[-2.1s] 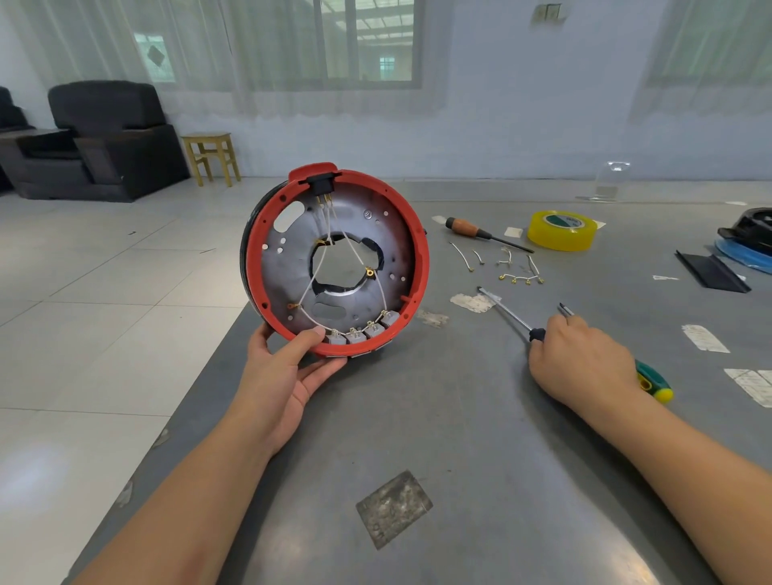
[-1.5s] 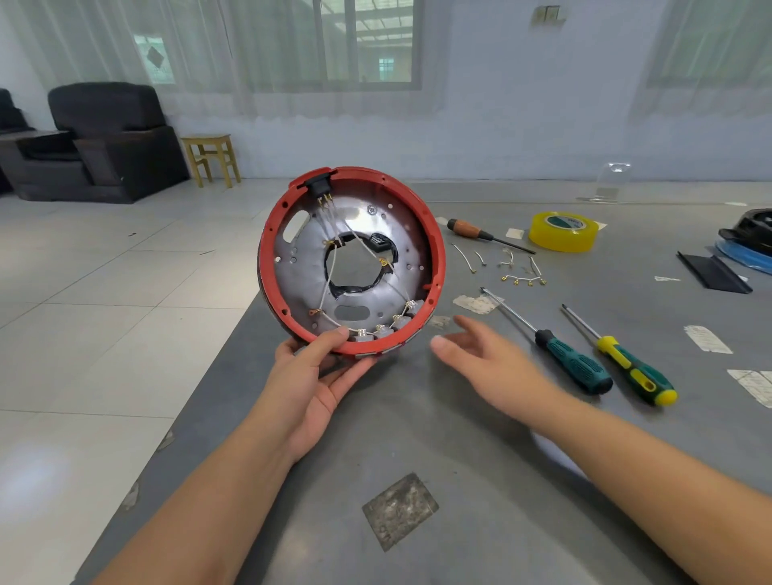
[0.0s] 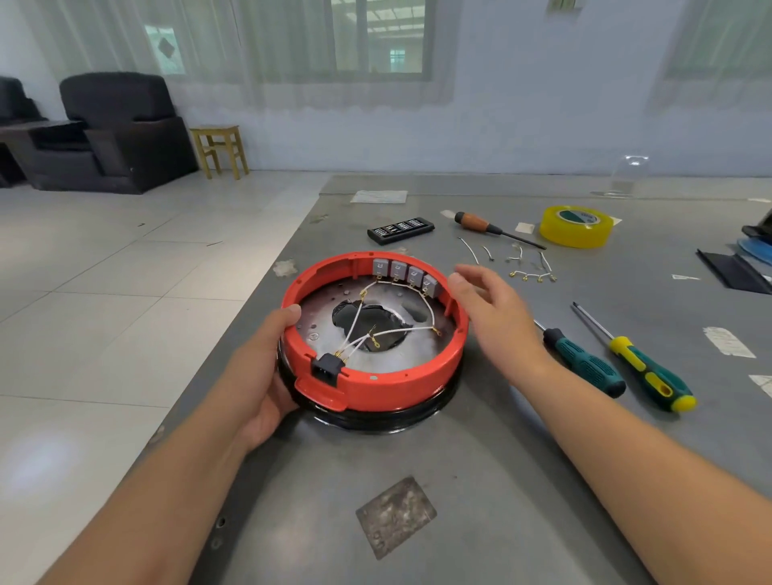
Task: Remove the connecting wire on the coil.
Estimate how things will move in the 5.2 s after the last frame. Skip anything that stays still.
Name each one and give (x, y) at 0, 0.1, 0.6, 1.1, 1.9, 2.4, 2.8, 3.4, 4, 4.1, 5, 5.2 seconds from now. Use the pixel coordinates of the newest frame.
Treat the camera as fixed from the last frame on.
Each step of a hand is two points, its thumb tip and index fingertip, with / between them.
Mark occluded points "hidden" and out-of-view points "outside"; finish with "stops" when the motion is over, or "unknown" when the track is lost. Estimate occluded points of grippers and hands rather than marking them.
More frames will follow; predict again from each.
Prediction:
round red and black appliance housing: (374, 339) (374, 339) (379, 357) (378, 369) stops
long white wire with brass terminals: (416, 291) (416, 292) (416, 305) (409, 308) (398, 319) (405, 257) (416, 257) (464, 270) (464, 297) (467, 295) (431, 280) (431, 280)
left hand: (308, 311)/(327, 337) (309, 308)/(329, 337) (306, 331)/(283, 397) (359, 290)/(335, 294) (342, 288)/(353, 304) (334, 279)/(360, 277) (334, 291)/(368, 264) (350, 290)/(370, 284) (412, 342)/(412, 337) (406, 340)/(410, 335) (363, 272)/(372, 280) (308, 271)/(318, 267)
right hand: (450, 278)/(446, 276) (430, 295)/(428, 290) (416, 339)/(419, 337) (422, 328)/(405, 334) (432, 327)/(416, 328) (423, 309)/(411, 300) (434, 281)/(437, 254) (459, 290)/(457, 289) (462, 304)/(448, 287) (463, 293)/(454, 286) (464, 285)/(447, 298) (460, 289)/(444, 312)

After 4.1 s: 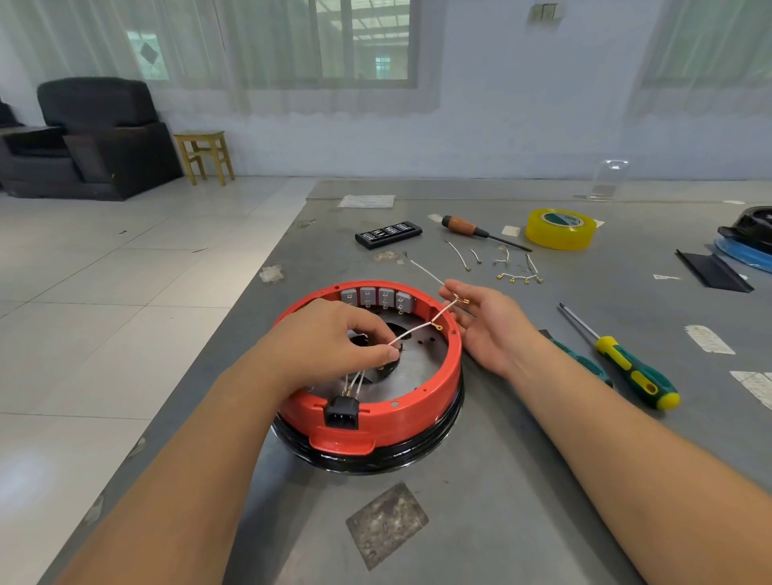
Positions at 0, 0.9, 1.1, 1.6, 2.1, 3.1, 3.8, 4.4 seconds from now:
round red and black appliance housing: (369, 376) (369, 376) (369, 376) (362, 371) (343, 350) (365, 307) (369, 281) (339, 273)
long white wire with brass terminals: (456, 298) (419, 284) (419, 284) (413, 284) (387, 258) (406, 221) (421, 200) (393, 196)
left hand: (395, 345)/(400, 340) (351, 277)/(360, 285) (294, 276)/(305, 272) (292, 367)/(299, 327) (271, 356)/(278, 308) (313, 303)/(244, 300) (348, 324)/(322, 327) (323, 325)/(288, 323)
right hand: (452, 296)/(443, 289) (452, 288)/(436, 302) (449, 293)/(433, 316) (453, 292)/(449, 330) (440, 296)/(416, 309) (428, 308)/(428, 309) (435, 290)/(432, 290) (521, 333)/(523, 322)

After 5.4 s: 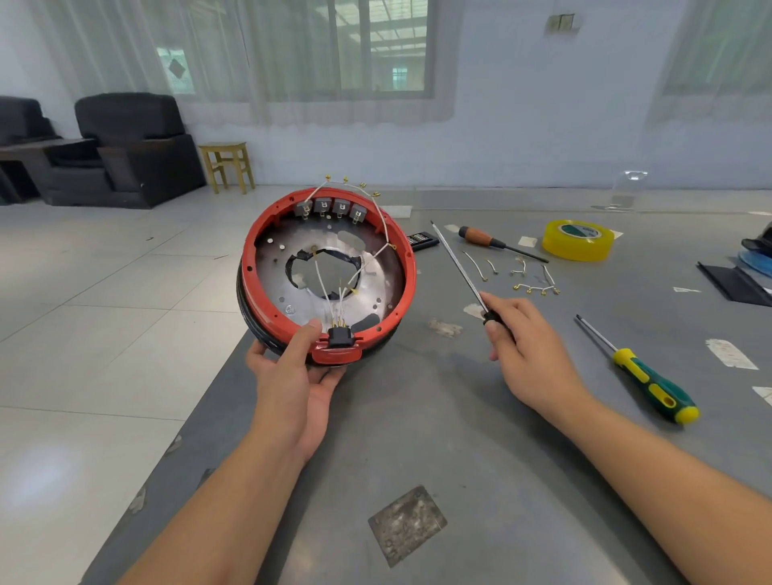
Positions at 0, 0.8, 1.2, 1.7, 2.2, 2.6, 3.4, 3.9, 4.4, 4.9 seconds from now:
round red and black appliance housing: (327, 275) (330, 262) (335, 262) (343, 267) (345, 267) (335, 268) (323, 264) (336, 267) stops
teal-handled flathead screwdriver: (491, 317) (467, 354) (466, 356) (464, 359) (464, 361) (457, 368) (452, 366) (458, 365) (451, 369) (437, 372)
long white wire with brass terminals: (373, 199) (381, 189) (393, 197) (408, 210) (411, 210) (393, 203) (366, 195) (387, 201) (371, 198) (395, 218)
left hand: (322, 325)/(287, 322) (326, 334)/(290, 311) (323, 339)/(293, 309) (324, 346)/(300, 308) (325, 348)/(295, 310) (321, 348)/(295, 320) stops
right hand: (491, 321)/(478, 293) (480, 354)/(445, 338) (481, 356)/(444, 343) (478, 358)/(439, 346) (476, 361)/(437, 346) (468, 371)/(429, 351) (464, 369)/(428, 348) (470, 369)/(432, 349) (463, 373)/(427, 351) (445, 374)/(412, 349)

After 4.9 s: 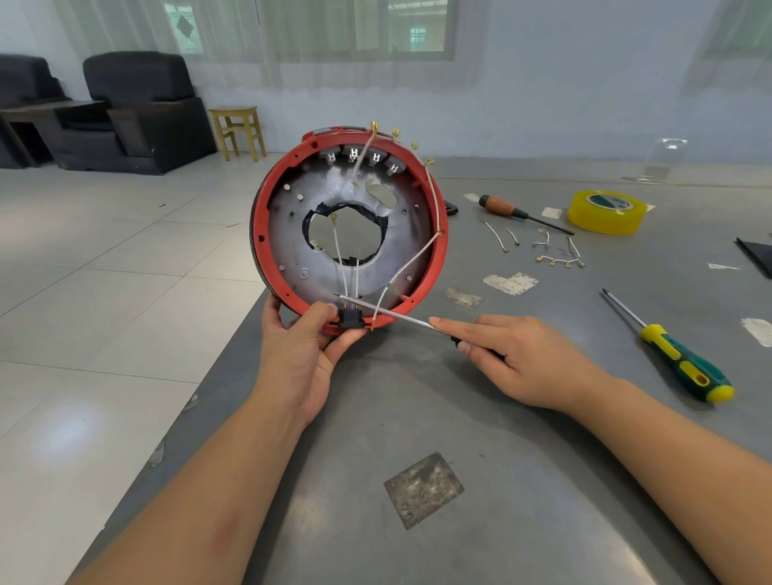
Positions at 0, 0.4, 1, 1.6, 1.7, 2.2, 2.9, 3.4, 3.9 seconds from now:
round red and black appliance housing: (349, 229) (350, 229) (344, 235) (333, 261) (333, 269) (335, 284) (346, 291) stops
teal-handled flathead screwdriver: (457, 340) (463, 336) (485, 349) (481, 372) stops
long white wire with brass terminals: (427, 166) (481, 281) (481, 281) (481, 281) (481, 281) (477, 276) (487, 277) (530, 266) (574, 233)
left hand: (339, 309)/(309, 281) (339, 307)/(304, 278) (334, 293)/(298, 282) (315, 271)/(282, 294) (309, 273)/(255, 278) (313, 280)/(301, 272) (407, 312)/(386, 301) (393, 308)/(376, 300) (406, 318)/(388, 306)
right hand: (465, 343)/(432, 316) (472, 339)/(439, 313) (501, 356)/(477, 346) (486, 380)/(475, 367) (479, 378)/(476, 365) (467, 295)/(469, 294) (483, 297)/(498, 297) (522, 286)/(529, 296) (550, 256)/(552, 267)

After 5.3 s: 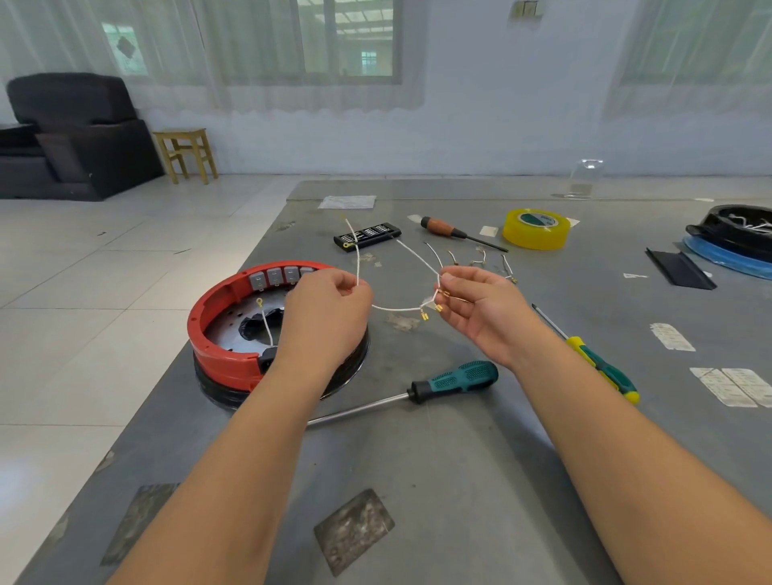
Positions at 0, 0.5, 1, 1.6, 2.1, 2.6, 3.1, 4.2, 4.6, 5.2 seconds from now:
round red and black appliance housing: (275, 333) (275, 333) (275, 333) (275, 333) (275, 333) (275, 333) (275, 333) (288, 317) (303, 287) (316, 256)
long white wire with brass terminals: (427, 305) (434, 326) (459, 285) (449, 267) (437, 269) (442, 269) (458, 276) stops
left hand: (359, 283)/(369, 296) (359, 297)/(359, 288) (349, 335)/(341, 324) (347, 333)/(342, 313) (346, 330)/(342, 311) (346, 329)/(342, 310) (346, 328)/(346, 308) (253, 326)/(212, 290) (272, 316)/(197, 290) (322, 329)/(293, 304)
right hand: (440, 282)/(437, 276) (440, 299)/(438, 298) (472, 269)/(473, 269) (468, 255)/(466, 258) (445, 261)/(446, 258) (453, 268)/(458, 278) (418, 280)/(414, 275) (343, 297)/(344, 310) (367, 299)/(380, 280) (374, 292)/(398, 264)

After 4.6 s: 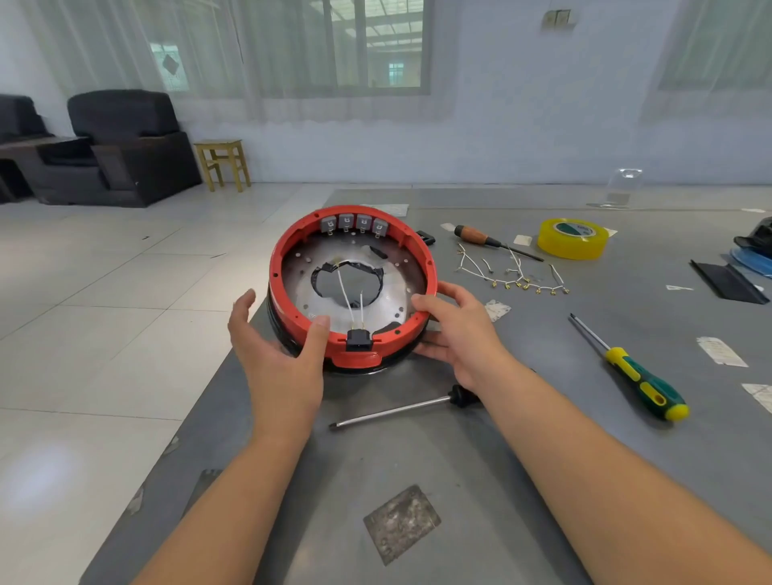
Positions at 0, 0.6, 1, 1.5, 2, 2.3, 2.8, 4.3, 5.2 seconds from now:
round red and black appliance housing: (352, 288) (364, 260) (348, 261) (355, 261) (347, 261) (358, 260) (371, 263) (358, 260) (356, 262)
teal-handled flathead screwdriver: (455, 397) (455, 397) (455, 397) (441, 402) (458, 350) (463, 346) (463, 340) (462, 346) (459, 357)
left hand: (325, 315)/(257, 289) (369, 329)/(340, 304) (352, 328)/(314, 314) (354, 331)/(318, 315) (347, 337)/(309, 313) (350, 343)/(314, 308) (354, 347)/(320, 304) (356, 346)/(301, 304) (362, 347)/(303, 303)
right hand: (410, 302)/(422, 284) (418, 295)/(440, 269) (419, 316)/(422, 300) (431, 403)/(433, 396) (459, 352)/(453, 347) (463, 349)/(447, 336) (467, 340)/(452, 330) (466, 348)/(457, 342) (464, 367)/(451, 358)

